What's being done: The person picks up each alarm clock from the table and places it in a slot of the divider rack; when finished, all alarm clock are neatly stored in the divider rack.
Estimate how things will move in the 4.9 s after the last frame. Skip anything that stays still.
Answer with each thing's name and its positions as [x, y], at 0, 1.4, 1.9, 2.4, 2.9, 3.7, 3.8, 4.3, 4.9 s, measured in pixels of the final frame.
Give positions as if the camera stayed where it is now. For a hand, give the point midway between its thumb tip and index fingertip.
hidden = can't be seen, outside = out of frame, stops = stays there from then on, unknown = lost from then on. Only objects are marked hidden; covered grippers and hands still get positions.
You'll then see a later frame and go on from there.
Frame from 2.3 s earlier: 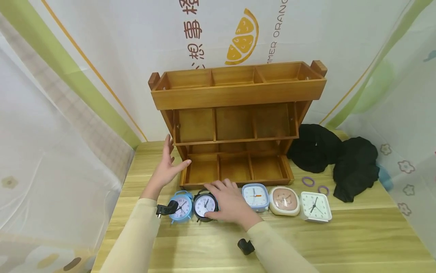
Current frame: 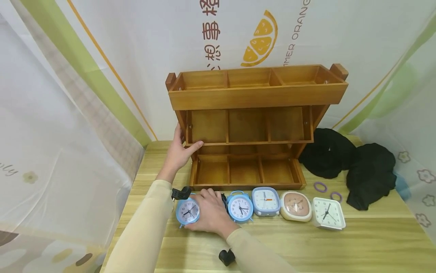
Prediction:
round blue alarm clock: [188, 212] [206, 179] [208, 173] [210, 171] [211, 172] stops
right hand: [186, 213] [205, 180] [207, 173] [208, 171] [210, 172] [210, 172] [210, 172] [210, 174] [212, 177]

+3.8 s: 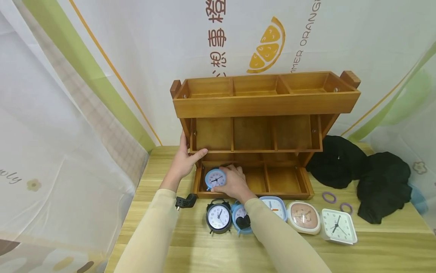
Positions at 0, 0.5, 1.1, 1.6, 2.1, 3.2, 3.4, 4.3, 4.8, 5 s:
round black alarm clock: [219, 217] [219, 217] [219, 217] [219, 217] [218, 220] [219, 221] [220, 222] [224, 221] [227, 217] [232, 211]
right hand: [215, 179] [214, 181] [216, 185] [214, 203] [212, 219] [216, 221] [216, 222] [217, 219] [219, 215] [224, 209]

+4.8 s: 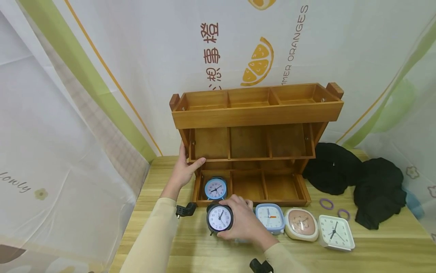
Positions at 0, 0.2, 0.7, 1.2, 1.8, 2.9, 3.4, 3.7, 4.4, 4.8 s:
round black alarm clock: [220, 218] [225, 212] [238, 195] [247, 187] [248, 184] [248, 186] stops
right hand: [218, 221] [222, 215] [236, 198] [245, 189] stops

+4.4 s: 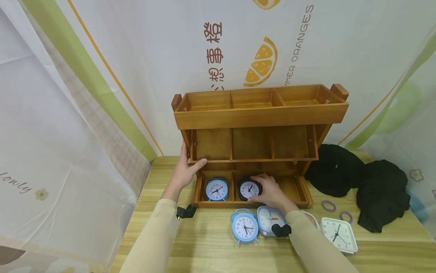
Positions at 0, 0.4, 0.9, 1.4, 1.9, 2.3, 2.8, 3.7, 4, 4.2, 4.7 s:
round blue alarm clock: [245, 227] [245, 227] [245, 227] [245, 227] [245, 227] [245, 227] [245, 228] [248, 220] [255, 213] [258, 209] [269, 200]
right hand: [249, 189] [250, 189] [248, 193] [244, 209] [244, 228] [245, 229] [244, 231] [246, 222] [252, 214] [256, 210] [268, 201]

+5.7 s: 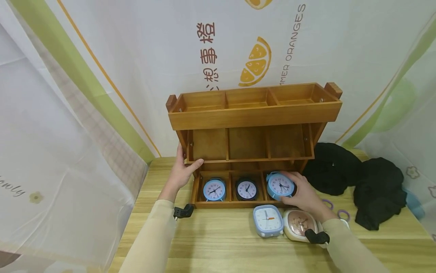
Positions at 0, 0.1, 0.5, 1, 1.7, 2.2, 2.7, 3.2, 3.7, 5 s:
square pale blue alarm clock: [268, 221] [268, 221] [268, 221] [268, 221] [268, 221] [268, 221] [268, 221] [268, 222] [262, 226] [249, 210]
right hand: [281, 186] [282, 186] [282, 186] [279, 188] [279, 188] [280, 193] [272, 213] [269, 221] [262, 227] [248, 210]

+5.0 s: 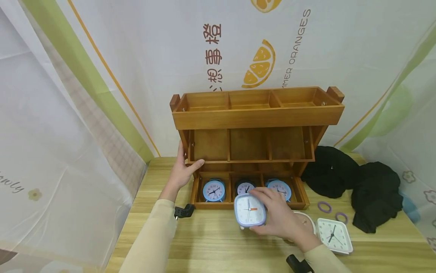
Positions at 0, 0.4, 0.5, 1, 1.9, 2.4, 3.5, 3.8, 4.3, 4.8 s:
square pale blue alarm clock: [250, 211] [237, 181] [232, 171] [215, 148] [209, 145] stops
right hand: [249, 211] [236, 182] [231, 172] [214, 148] [207, 143] [207, 145] [238, 173] [253, 187] [280, 216] [294, 229]

